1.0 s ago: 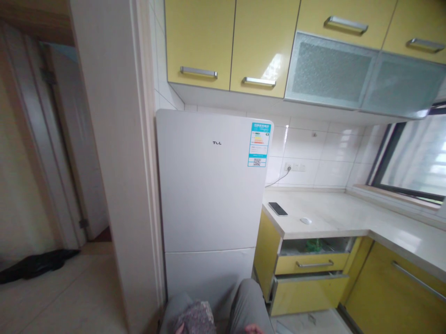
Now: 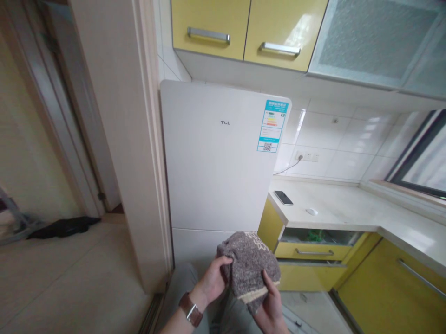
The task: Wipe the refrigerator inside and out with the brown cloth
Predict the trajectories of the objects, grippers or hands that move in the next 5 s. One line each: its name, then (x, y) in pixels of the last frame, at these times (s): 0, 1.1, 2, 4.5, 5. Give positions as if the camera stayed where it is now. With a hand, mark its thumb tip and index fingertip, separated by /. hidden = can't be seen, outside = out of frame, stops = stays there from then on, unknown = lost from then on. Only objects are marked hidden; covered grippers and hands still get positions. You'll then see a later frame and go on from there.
brown patterned cloth: (249, 266) (286, 244) (267, 130) hidden hidden
left hand: (231, 258)/(236, 252) (222, 207)/(225, 199) (208, 81)/(195, 89) unknown
right hand: (262, 270)/(252, 266) (283, 246)/(281, 242) (257, 141)/(259, 127) unknown

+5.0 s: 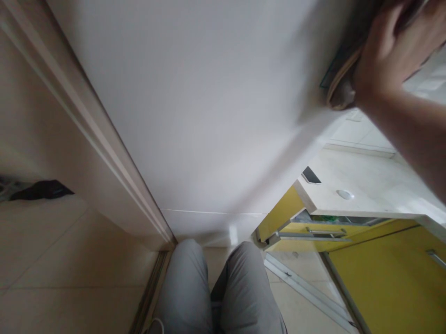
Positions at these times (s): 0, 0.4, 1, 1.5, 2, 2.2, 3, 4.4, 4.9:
brown patterned cloth: hidden (287, 169) outside outside outside outside (403, 8) outside outside

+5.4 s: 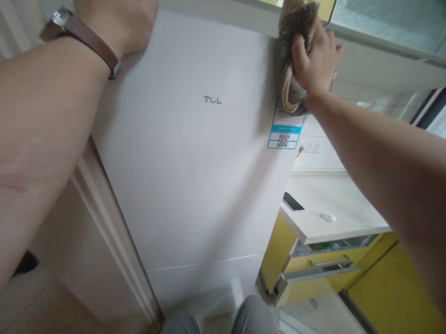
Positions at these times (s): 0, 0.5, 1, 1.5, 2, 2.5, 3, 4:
brown patterned cloth: (298, 58) (297, 55) (297, 57) (297, 55) (298, 55) (298, 58) (298, 61) (297, 98)
right hand: (296, 39)/(304, 17) (299, 40)/(302, 21) (298, 40)/(297, 30) (299, 39)/(291, 22) (298, 39)/(296, 15) (297, 41)/(296, 15) (295, 43)/(304, 23) (289, 94)/(294, 79)

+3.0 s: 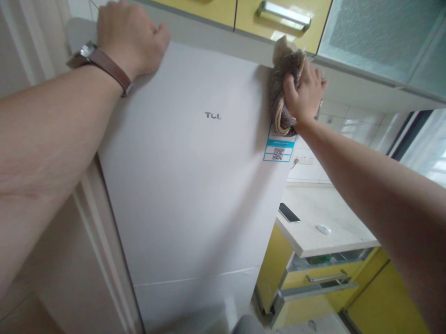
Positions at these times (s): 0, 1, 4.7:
brown patterned cloth: (289, 87) (290, 118) (255, 252)
left hand: (163, 25)/(147, 31) (162, 25)/(144, 31) (172, 23)/(154, 33)
right hand: (286, 74)/(294, 58) (282, 114)/(287, 102) (252, 263)/(243, 255)

